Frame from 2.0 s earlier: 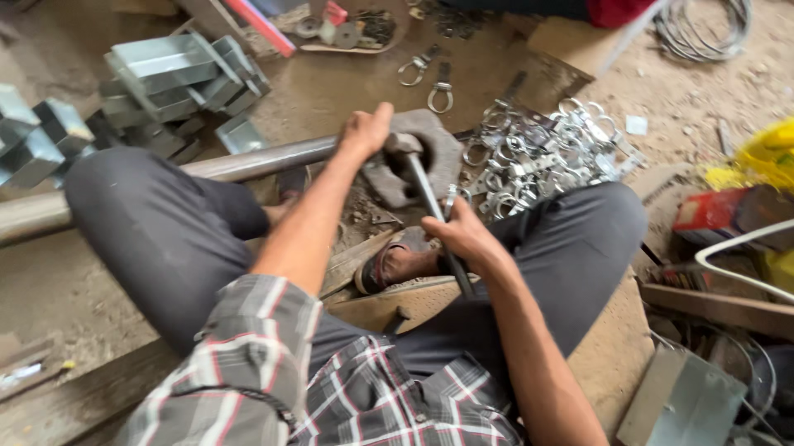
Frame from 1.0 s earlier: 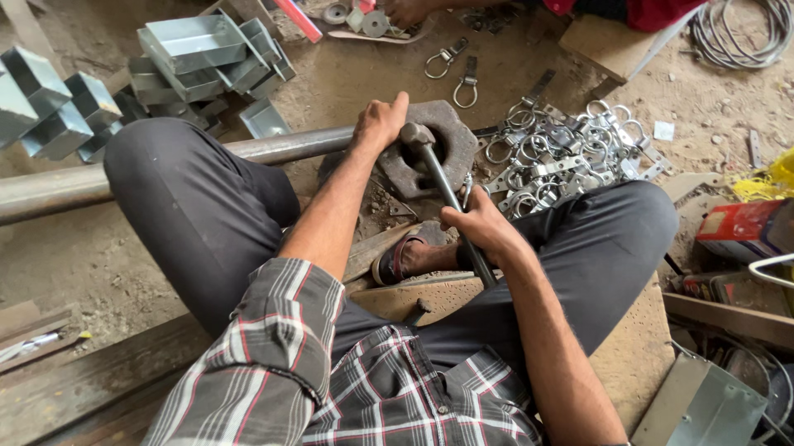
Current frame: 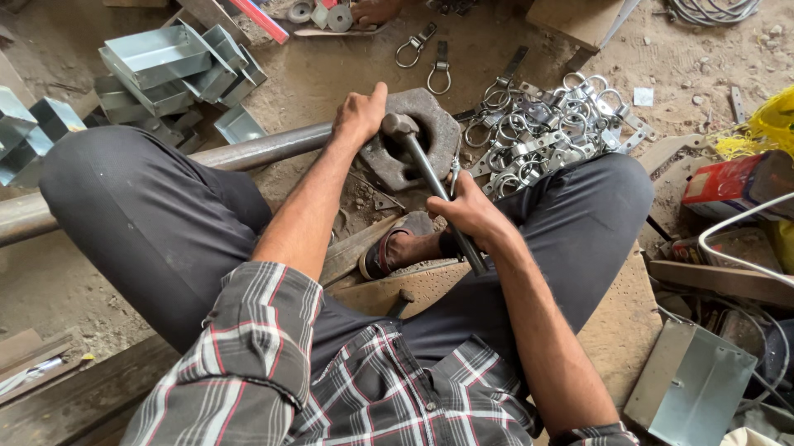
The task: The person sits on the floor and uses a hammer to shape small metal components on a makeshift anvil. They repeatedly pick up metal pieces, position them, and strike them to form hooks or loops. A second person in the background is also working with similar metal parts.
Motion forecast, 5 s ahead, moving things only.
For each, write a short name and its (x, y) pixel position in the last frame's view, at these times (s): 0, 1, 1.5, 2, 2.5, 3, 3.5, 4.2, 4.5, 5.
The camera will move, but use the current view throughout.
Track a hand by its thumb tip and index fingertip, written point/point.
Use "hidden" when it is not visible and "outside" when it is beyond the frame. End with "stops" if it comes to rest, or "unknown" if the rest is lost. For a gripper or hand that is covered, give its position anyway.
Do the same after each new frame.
small sledge hammer: (426, 171) (400, 167) (388, 173) (392, 149) (434, 161) (506, 159) (493, 152) stops
metal ring clamp with long perforated strap: (454, 171) (436, 145) (455, 101) (318, 114) (368, 130) (405, 119) stops
steel punch: (399, 304) (399, 304) (399, 304) (399, 304) (399, 304) (398, 300) (402, 294) (318, 135) (327, 139) (323, 112)
left hand: (379, 88)/(376, 117) (343, 78)/(347, 98) (343, 137)/(375, 124) (336, 145)/(313, 129) (382, 155)/(359, 105) (399, 298)/(372, 282) (393, 309)/(404, 293) (319, 143)/(332, 147) (330, 153)/(332, 152) (332, 132)/(338, 139)
right hand: (431, 203)/(448, 190) (407, 181)/(426, 177) (438, 156)/(442, 163) (402, 182)/(421, 148) (449, 202)/(447, 180) (509, 179)/(500, 169) (491, 184)/(492, 164) (491, 185)/(489, 168) stops

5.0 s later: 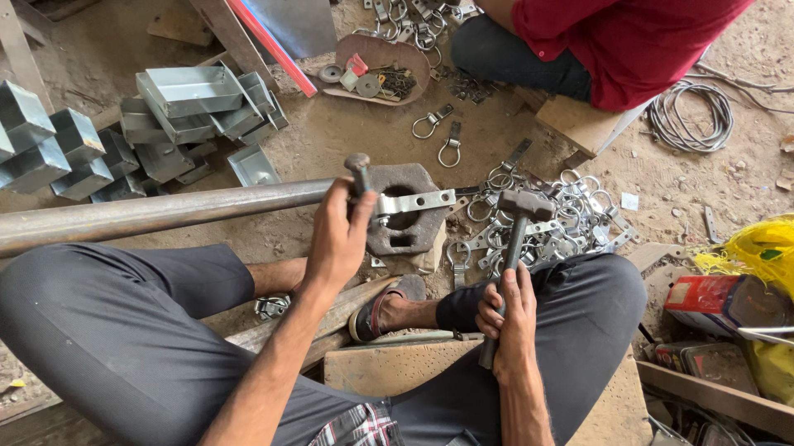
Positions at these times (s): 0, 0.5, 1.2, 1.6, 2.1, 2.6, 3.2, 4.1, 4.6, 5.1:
small sledge hammer: (515, 243) (519, 242) (516, 246) (512, 246) (530, 238) (533, 245) (544, 240) (557, 239) (731, 353) (511, 272)
steel punch: (361, 178) (419, 175) (435, 180) (440, 180) (437, 185) (429, 170) (438, 179) (442, 187) (442, 195) (416, 176)
left hand: (368, 200)/(369, 205) (431, 182)/(426, 178) (445, 192)/(441, 184) (448, 193)/(443, 186) (450, 198)/(441, 190) (444, 181)/(443, 176) (447, 193)/(444, 187) (452, 201)/(444, 186) (456, 206)/(453, 199) (435, 182)/(442, 175)
right hand: (506, 276)/(505, 257) (513, 277)/(513, 256) (507, 279)/(508, 260) (515, 279)/(499, 271) (513, 282)/(505, 261) (527, 277)/(510, 259) (535, 275)/(520, 256) (539, 280)/(520, 279) (563, 290)/(554, 289) (505, 307)/(484, 319)

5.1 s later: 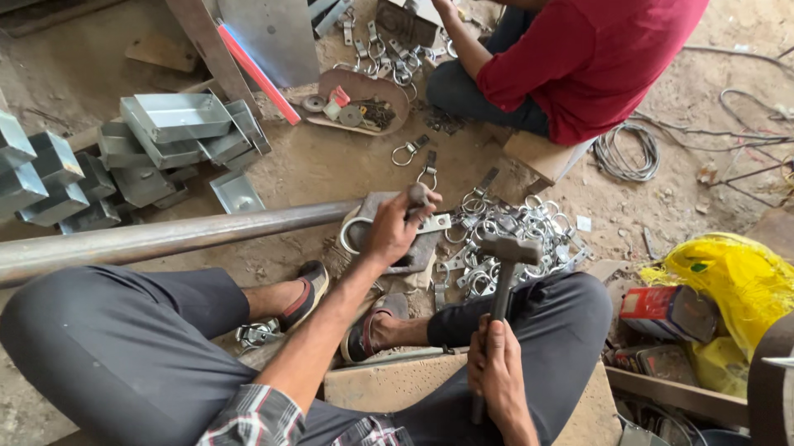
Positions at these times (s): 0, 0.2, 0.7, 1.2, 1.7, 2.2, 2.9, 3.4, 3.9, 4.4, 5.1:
small sledge hammer: (502, 289) (525, 302) (526, 290) (534, 291) (532, 289) (534, 292) (547, 288) (502, 238) (448, 251) (521, 322) (520, 311)
steel punch: (418, 199) (404, 192) (420, 204) (426, 203) (428, 202) (427, 201) (438, 207) (431, 214) (424, 223) (418, 209) (419, 208)
left hand: (433, 205)/(437, 199) (423, 198)/(427, 194) (440, 208)/(438, 205) (446, 209)/(443, 206) (449, 208)/(446, 207) (447, 207)/(445, 208) (454, 214)/(447, 206) (442, 221)/(439, 211) (447, 218)/(447, 201) (434, 214)/(435, 209) (439, 211)/(436, 209)
right hand: (498, 321)/(478, 333) (522, 325)/(498, 330) (523, 314)/(500, 322) (532, 314)/(508, 322) (531, 314)/(506, 322) (531, 316)/(507, 322) (537, 311)/(511, 314) (506, 260)/(492, 265) (456, 287)/(454, 312) (526, 338)/(501, 350) (526, 329)/(501, 344)

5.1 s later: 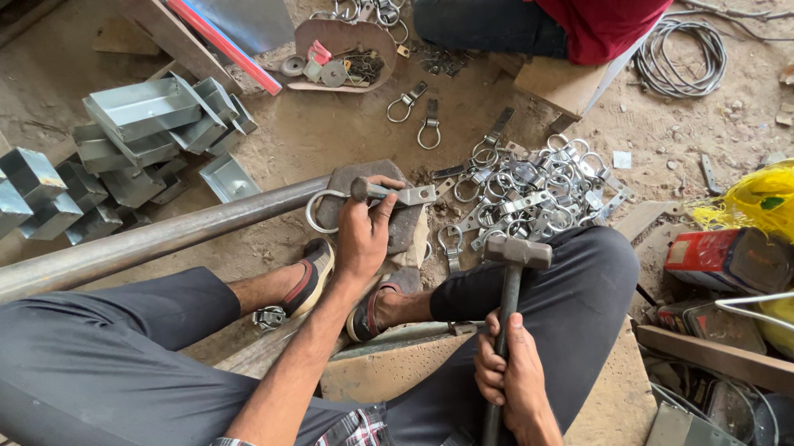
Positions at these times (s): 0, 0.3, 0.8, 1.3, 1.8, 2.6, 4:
small sledge hammer: (511, 291) (508, 292) (503, 291) (586, 278) (459, 247) (501, 292) (507, 292)
metal ring clamp with long perforated strap: (403, 197) (403, 197) (403, 197) (403, 197) (403, 197) (354, 211) (388, 210)
steel punch: (372, 191) (370, 187) (390, 190) (405, 193) (416, 182) (274, 212) (372, 185)
left hand: (394, 191)/(395, 188) (395, 189)/(397, 188) (404, 199)/(410, 193) (416, 201)/(417, 191) (420, 195)/(423, 186) (308, 215)/(289, 224) (383, 195)/(382, 183)
right hand: (518, 313)/(491, 331) (516, 312)/(490, 332) (509, 314)/(484, 332) (530, 313)/(520, 293) (460, 284)/(458, 305) (507, 316)/(486, 334) (510, 313)/(489, 333)

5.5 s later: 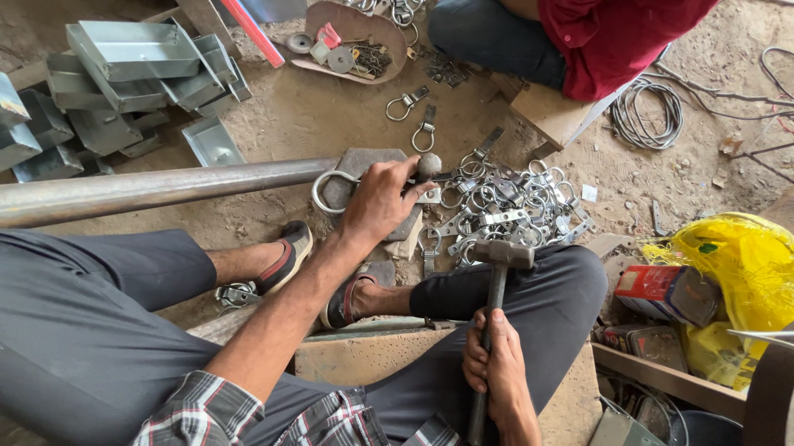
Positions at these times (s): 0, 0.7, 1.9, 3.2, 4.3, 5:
small sledge hammer: (496, 289) (475, 270) (516, 201) (531, 288) (501, 272) (484, 236)
steel punch: (424, 170) (420, 157) (430, 176) (395, 180) (413, 177) (414, 180)
left hand: (438, 188)/(424, 163) (432, 176)/(424, 168) (439, 194)/(431, 172) (417, 188)/(413, 179) (428, 188)/(413, 170) (423, 193)/(412, 172)
right hand: (498, 308)/(476, 325) (475, 294)/(461, 318) (481, 236)/(482, 239) (533, 308)/(506, 322) (495, 294)/(486, 316) (479, 277)/(471, 288)

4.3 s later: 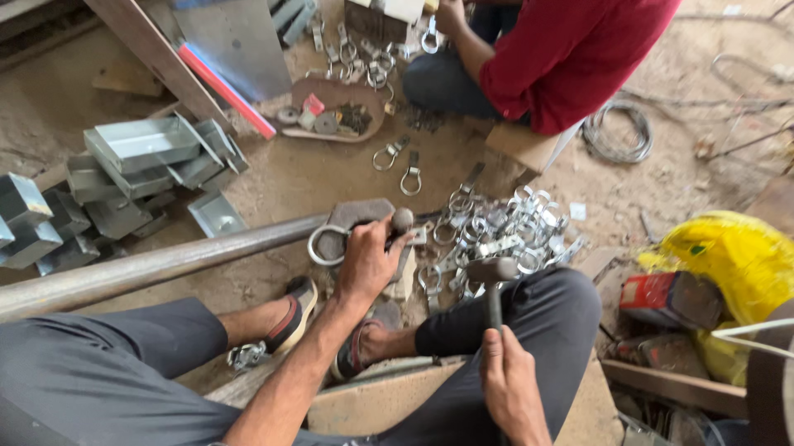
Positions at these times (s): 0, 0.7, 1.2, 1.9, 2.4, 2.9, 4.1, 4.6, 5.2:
small sledge hammer: (494, 304) (471, 271) (534, 337) (514, 321) (520, 304) (521, 303) (528, 303) (521, 307) (531, 322)
steel punch: (399, 224) (401, 226) (328, 214) (357, 217) (365, 218) (374, 212) (381, 214) (396, 214) (352, 153)
left hand: (415, 233)/(399, 218) (411, 237)/(398, 219) (347, 229)/(345, 224) (369, 202)/(377, 201) (389, 220)/(387, 212) (396, 214)/(390, 211) (405, 215)/(398, 212) (415, 218)/(405, 209) (363, 164)/(361, 154)
right hand: (490, 325)/(486, 348) (472, 312)/(466, 323) (532, 363)/(519, 373) (505, 340)/(498, 361) (511, 321)/(507, 346) (512, 320)/(505, 345) (517, 324)/(510, 347) (511, 325)/(504, 349) (518, 344)/(509, 357)

